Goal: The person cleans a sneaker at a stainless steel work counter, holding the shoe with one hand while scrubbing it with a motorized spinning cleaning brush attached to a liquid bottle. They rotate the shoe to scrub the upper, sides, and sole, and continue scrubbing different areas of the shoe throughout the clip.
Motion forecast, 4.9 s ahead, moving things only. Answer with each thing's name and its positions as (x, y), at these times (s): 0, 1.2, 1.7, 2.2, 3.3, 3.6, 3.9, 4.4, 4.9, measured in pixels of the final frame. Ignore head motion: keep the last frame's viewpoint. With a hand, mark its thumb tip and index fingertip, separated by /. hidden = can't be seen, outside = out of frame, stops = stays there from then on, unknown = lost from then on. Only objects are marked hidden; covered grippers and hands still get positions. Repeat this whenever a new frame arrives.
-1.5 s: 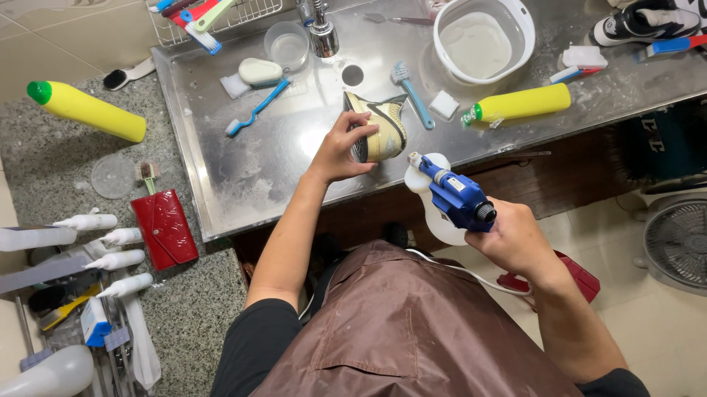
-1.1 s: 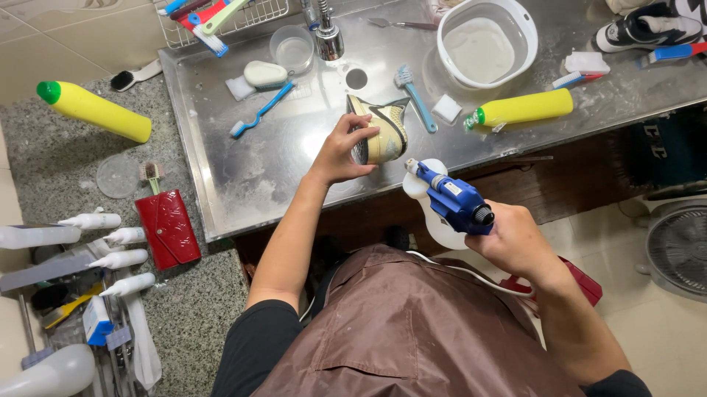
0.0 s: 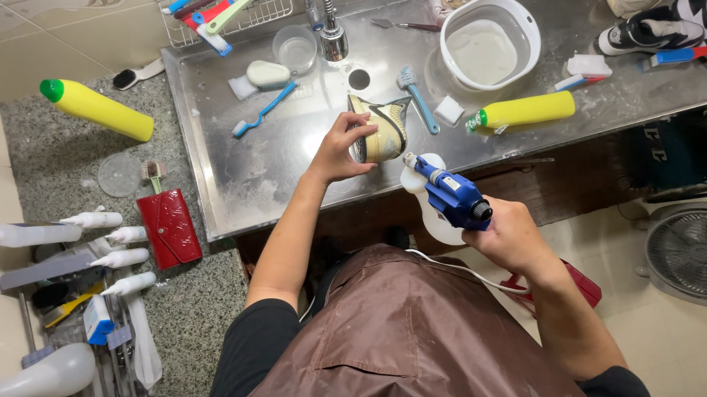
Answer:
cream and black sneaker: (378, 130) (376, 127) (368, 114) (313, 110) (336, 111) stops
blue cleaning gun with white bottle: (451, 200) (450, 197) (455, 196) (452, 204) (445, 172) (431, 179) (429, 186) (431, 197) (434, 199)
left hand: (373, 166)/(378, 129) (369, 162)/(370, 125) (366, 148)/(351, 114) (319, 127)/(282, 119) (366, 134)/(313, 123) (370, 137)/(319, 124) stops
right hand: (466, 234)/(463, 215) (465, 232)/(464, 213) (463, 230)/(464, 211) (462, 238)/(465, 225) (450, 205)/(455, 194) (440, 210)/(440, 195) (439, 214)/(438, 200) (443, 225)/(439, 208) (448, 228)/(442, 211)

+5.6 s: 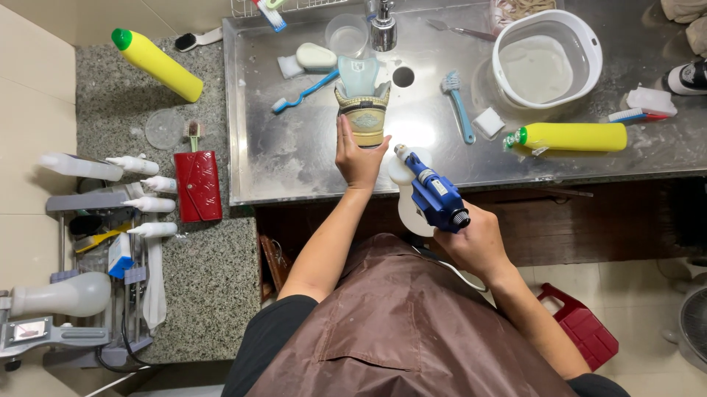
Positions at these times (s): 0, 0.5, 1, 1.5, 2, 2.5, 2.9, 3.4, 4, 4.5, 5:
cream and black sneaker: (362, 106) (363, 106) (363, 108) (364, 110) (363, 109) (365, 109) (364, 109) (338, 103) (385, 108) (348, 102) (354, 105)
blue cleaning gun with white bottle: (434, 198) (434, 198) (430, 196) (424, 195) (418, 193) (416, 195) (422, 197) (487, 202) (498, 211) (497, 216) (484, 213)
left hand: (387, 137)/(341, 115) (389, 138)/(343, 115) (388, 140)/(344, 115) (388, 143)/(348, 117) (386, 146)/(350, 117) (385, 148)/(351, 117) (388, 145)/(351, 117) (350, 126)/(310, 109) (329, 123)/(341, 124) (372, 131)/(327, 106) (378, 133)/(336, 106)
right hand: (441, 229)/(438, 210) (439, 227)/(439, 211) (435, 226)/(435, 208) (432, 223)/(433, 207) (427, 222)/(424, 204) (426, 223)/(418, 203) (431, 227)/(428, 210) (474, 234)/(477, 219) (485, 244)/(487, 227) (489, 247)/(490, 229) (476, 246)/(478, 232)

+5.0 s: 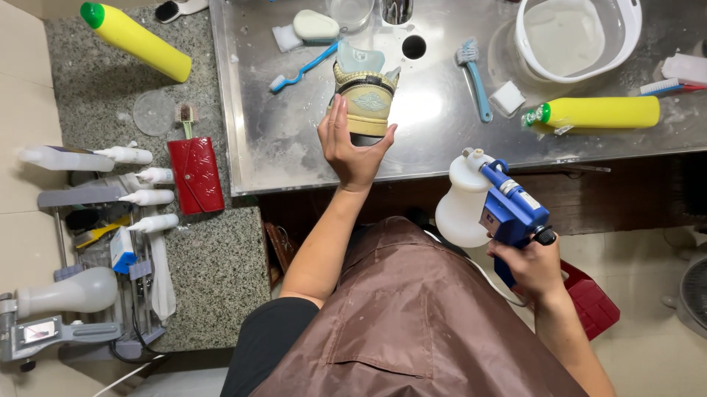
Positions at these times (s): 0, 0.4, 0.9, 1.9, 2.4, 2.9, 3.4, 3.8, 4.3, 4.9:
cream and black sneaker: (365, 95) (383, 81) (385, 86) (385, 79) (382, 79) (381, 81) (381, 81) (381, 84) stops
blue cleaning gun with white bottle: (506, 210) (512, 208) (477, 206) (462, 201) (464, 201) (465, 201) (463, 200) (466, 199) (469, 197) (470, 193)
left hand: (392, 125)/(345, 98) (400, 117)/(352, 77) (402, 122)/(357, 82) (381, 108)/(375, 58) (379, 109)/(373, 60) (379, 111)/(373, 62) (378, 114)/(373, 64) (377, 117)/(373, 67) (378, 118)/(376, 69) (379, 122)/(376, 73)
right hand: (496, 244)/(498, 229) (494, 241)/(499, 235) (472, 235)/(471, 206) (467, 237)/(472, 221) (472, 238)/(476, 221) (472, 237)/(473, 217) (472, 237)/(472, 218) (474, 235)/(472, 215) stops

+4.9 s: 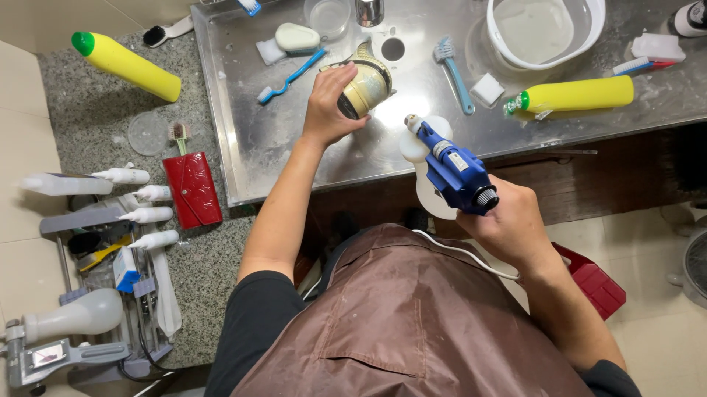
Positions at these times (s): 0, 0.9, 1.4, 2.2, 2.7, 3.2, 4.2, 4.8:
cream and black sneaker: (365, 85) (360, 88) (354, 86) (356, 85) (357, 88) (360, 93) (320, 84) (343, 86)
blue cleaning gun with white bottle: (454, 172) (446, 169) (440, 173) (440, 174) (442, 171) (439, 166) (489, 192) (482, 198)
left hand: (365, 118)/(356, 69) (361, 121)/(352, 75) (358, 118)/(344, 72) (358, 119)/(344, 73) (359, 122)/(346, 75) (362, 127)/(351, 83) (339, 111)/(306, 86) (362, 116)/(323, 92)
right hand: (461, 208)/(461, 189) (456, 205)/(454, 186) (452, 209)/(447, 188) (453, 212)/(448, 191) (453, 209)/(452, 190) (450, 204)/(447, 185) (487, 224)/(487, 214) (481, 230)/(480, 222)

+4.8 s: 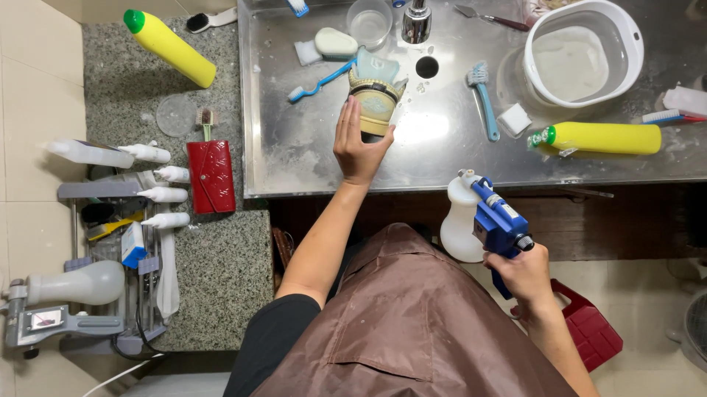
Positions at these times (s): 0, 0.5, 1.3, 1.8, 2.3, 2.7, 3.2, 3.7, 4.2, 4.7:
cream and black sneaker: (374, 97) (393, 108) (390, 96) (381, 85) (381, 87) (381, 90) (383, 90) (387, 94) (393, 98) (394, 104)
blue cleaning gun with white bottle: (495, 224) (495, 226) (499, 215) (456, 189) (457, 190) (457, 191) (457, 189) (453, 189) (456, 190) (459, 190)
left hand: (389, 128)/(355, 100) (417, 154)/(378, 129) (400, 121)/(366, 88) (393, 108)/(364, 80) (391, 111)/(362, 82) (391, 113)/(361, 83) (392, 115)/(362, 85) (395, 119)/(368, 88) (402, 127)/(379, 96) (406, 137)/(385, 106)
right hand: (489, 256)/(490, 247) (488, 260)/(490, 253) (484, 248)/(488, 238) (451, 225)/(460, 213) (454, 224)/(459, 212) (457, 222)/(458, 210) (458, 223)/(458, 206) (455, 223)/(458, 208) (458, 225)/(457, 205) (462, 224)/(465, 207)

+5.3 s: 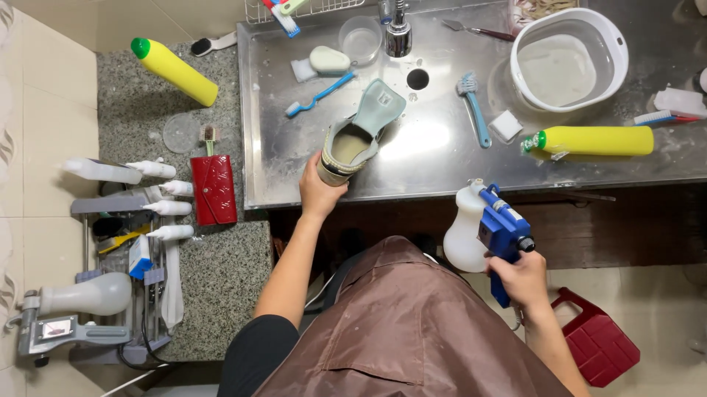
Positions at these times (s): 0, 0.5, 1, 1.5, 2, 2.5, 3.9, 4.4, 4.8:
cream and black sneaker: (358, 136) (366, 120) (362, 132) (343, 143) (336, 121) (352, 135) stops
blue cleaning gun with white bottle: (496, 229) (497, 224) (485, 221) (422, 197) (426, 179) (401, 173) (405, 172) (398, 171) (395, 171)
left hand: (347, 182)/(320, 152) (352, 174)/(328, 146) (348, 138)/(331, 117) (354, 104)/(350, 94) (329, 81)/(327, 83) (360, 102)/(356, 98) (367, 108)/(363, 106) stops
right hand: (492, 259)/(490, 252) (501, 253)/(497, 247) (490, 250)/(487, 241) (415, 229)/(416, 223) (410, 208)/(413, 201) (394, 200)/(401, 192) (401, 201)/(405, 192) (397, 201)/(402, 190) (396, 202)/(400, 190)

